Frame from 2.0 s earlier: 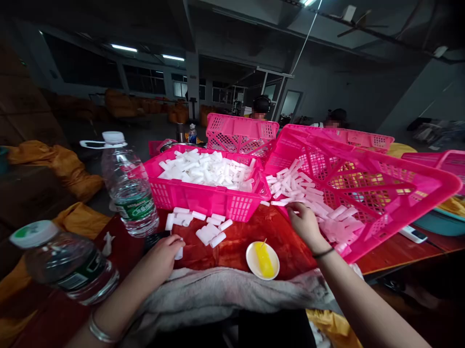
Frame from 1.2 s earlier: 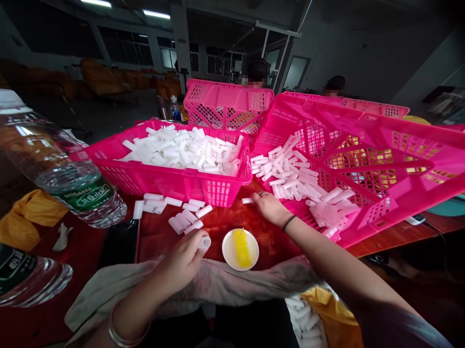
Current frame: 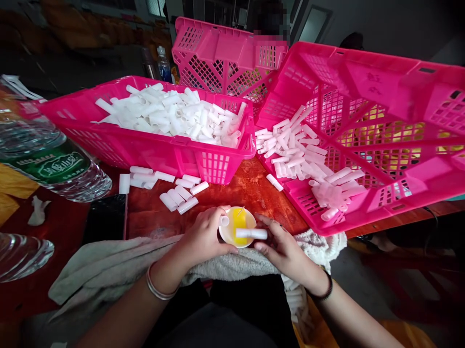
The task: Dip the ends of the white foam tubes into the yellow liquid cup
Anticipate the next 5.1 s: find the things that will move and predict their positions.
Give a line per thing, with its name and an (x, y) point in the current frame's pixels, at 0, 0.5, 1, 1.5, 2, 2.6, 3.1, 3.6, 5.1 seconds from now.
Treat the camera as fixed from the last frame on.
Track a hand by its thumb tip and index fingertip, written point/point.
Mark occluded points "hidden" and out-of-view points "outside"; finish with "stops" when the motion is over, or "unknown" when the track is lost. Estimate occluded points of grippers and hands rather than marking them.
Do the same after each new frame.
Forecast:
white tube: (251, 233) (246, 229) (249, 232) (248, 232) (246, 231) (250, 232) (254, 230) (271, 244) hidden
translucent white cap: (225, 221) (225, 222) (225, 222) (225, 223) (224, 222) (224, 222) (224, 221) (236, 241) hidden
left hand: (235, 253)/(229, 215) (236, 255)/(231, 216) (236, 254)/(231, 215) (235, 255)/(230, 216) (234, 254)/(229, 214) (234, 253)/(229, 214) (233, 253)/(227, 218) (233, 245)/(235, 231) (193, 211)/(195, 209)
right hand: (257, 241)/(253, 222) (257, 235)/(248, 234) (257, 238)/(250, 226) (258, 237)/(253, 232) (257, 238)/(252, 236) (259, 235)/(255, 228) (268, 240)/(259, 234) (273, 251)/(270, 237) unknown

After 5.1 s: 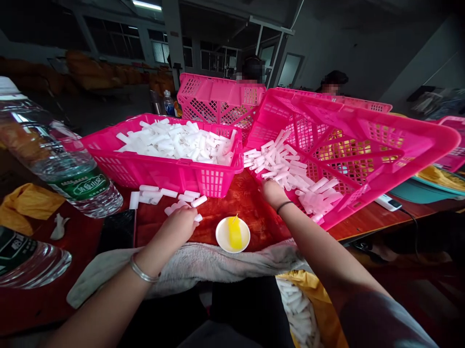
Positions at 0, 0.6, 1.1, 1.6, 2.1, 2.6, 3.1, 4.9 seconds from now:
small white cup with yellow sponge: (233, 234) (235, 236) (236, 236) (235, 236) (235, 236) (235, 235) (235, 233) (232, 244)
white tube: hidden (247, 225) (243, 228) (242, 231) (244, 234) (244, 236) (245, 238) hidden
translucent white cap: (197, 217) (221, 235) (222, 230) (222, 230) (222, 231) (221, 231) (222, 229) hidden
white tube: (265, 193) (265, 193) (265, 193) (265, 193) (265, 193) (265, 193) (265, 193) (188, 204)
left hand: (195, 222)/(197, 220) (228, 246)/(224, 230) (233, 257)/(228, 221) (233, 258)/(227, 222) (233, 257)/(228, 222) (233, 258)/(227, 224) (233, 254)/(226, 227) (168, 231)/(174, 226)

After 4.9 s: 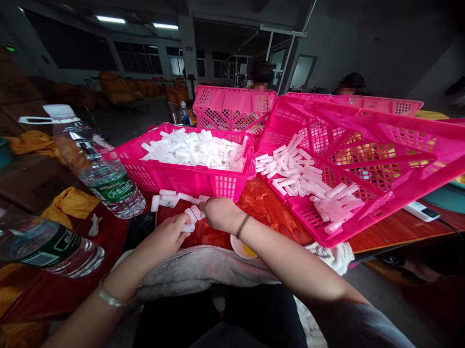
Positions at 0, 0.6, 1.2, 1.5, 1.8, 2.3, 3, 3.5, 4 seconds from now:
small white cup with yellow sponge: (245, 248) (248, 241) (248, 241) (248, 240) (248, 240) (248, 240) (248, 239) (248, 234) (248, 234)
white tube: (203, 207) (252, 228) (254, 230) (253, 232) (252, 233) (256, 234) (260, 232) (266, 234) hidden
translucent white cap: (187, 228) (237, 236) (236, 237) (237, 237) (237, 236) (235, 238) (236, 235) (246, 248) hidden
left hand: (186, 232)/(190, 228) (248, 268)/(242, 224) (246, 264)/(240, 228) (247, 265)/(241, 228) (247, 264)/(241, 228) (244, 263)/(240, 227) (245, 259)/(238, 228) (244, 253)/(248, 249) (184, 233)/(190, 221)
right hand: (211, 216)/(206, 214) (262, 233)/(254, 229) (261, 239)/(256, 232) (262, 242)/(258, 239) (263, 246)/(259, 244) (263, 243)/(262, 237) (270, 249)/(265, 246) (271, 249)/(270, 252) (324, 267)/(321, 266)

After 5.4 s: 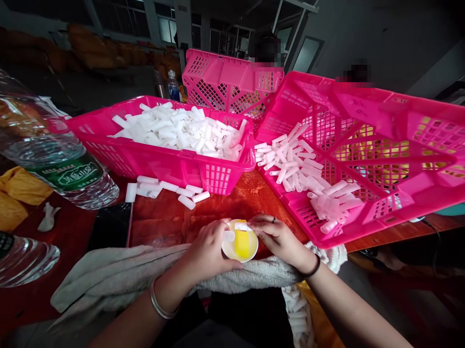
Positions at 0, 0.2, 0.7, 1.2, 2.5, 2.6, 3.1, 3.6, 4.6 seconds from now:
white tube: (246, 227) (246, 227) (250, 227) (250, 228) (271, 241) (273, 247) (277, 280) (281, 275) hidden
translucent white cap: (228, 237) (228, 236) (229, 236) (229, 236) (243, 238) (246, 245) (275, 310) (270, 300) hidden
left hand: (239, 269)/(233, 224) (239, 268)/(233, 225) (239, 267)/(233, 225) (239, 265)/(233, 224) (233, 243)/(240, 231) (236, 248)/(242, 236) (267, 290)/(260, 306) (254, 307)/(248, 269) (176, 207)/(189, 206)
right hand: (257, 231)/(246, 229) (258, 233)/(248, 226) (257, 232)/(252, 225) (257, 233)/(254, 224) (275, 250)/(271, 237) (274, 257)/(269, 244) (276, 259)/(287, 282) (289, 265)/(285, 275) unknown

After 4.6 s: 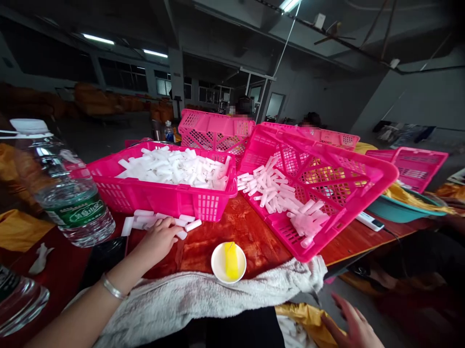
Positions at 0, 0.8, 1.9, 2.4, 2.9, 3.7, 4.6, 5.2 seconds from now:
white tube: hidden hidden (237, 246) (237, 247) (238, 247) (248, 244) (250, 269) hidden
translucent white cap: (180, 233) (201, 247) (218, 256) (218, 256) (218, 256) (224, 245) (240, 277) hidden
left hand: (173, 235)/(184, 233) (200, 249)/(203, 248) (229, 289)/(222, 251) (229, 290)/(222, 250) (230, 290)/(221, 252) (222, 250)/(225, 244) (248, 280)/(244, 294) (197, 224)/(199, 226)

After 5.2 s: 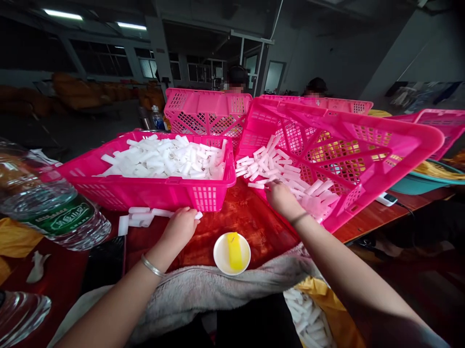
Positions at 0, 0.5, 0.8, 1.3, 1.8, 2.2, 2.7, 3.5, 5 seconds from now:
white tube: hidden (253, 218) (239, 233) (240, 238) (241, 239) (241, 239) (241, 239) (240, 240) (254, 278)
translucent white cap: (197, 216) (191, 254) (203, 254) (221, 256) (220, 258) (220, 258) (219, 257) (219, 258) (231, 277)
left hand: (196, 218)/(198, 219) (190, 255)/(194, 252) (198, 258)/(207, 253) (235, 281)/(225, 250) (236, 280)/(225, 252) (236, 280)/(222, 256) (236, 280)/(225, 250) (236, 280)/(224, 255) (227, 282)/(235, 271)
right hand: (269, 194)/(268, 196) (257, 219)/(252, 214) (249, 238)/(239, 229) (247, 241)/(241, 240) (247, 244)/(243, 240) (247, 241)/(244, 238) (247, 241)/(245, 242) (246, 243)/(241, 242) (259, 288)/(248, 275)

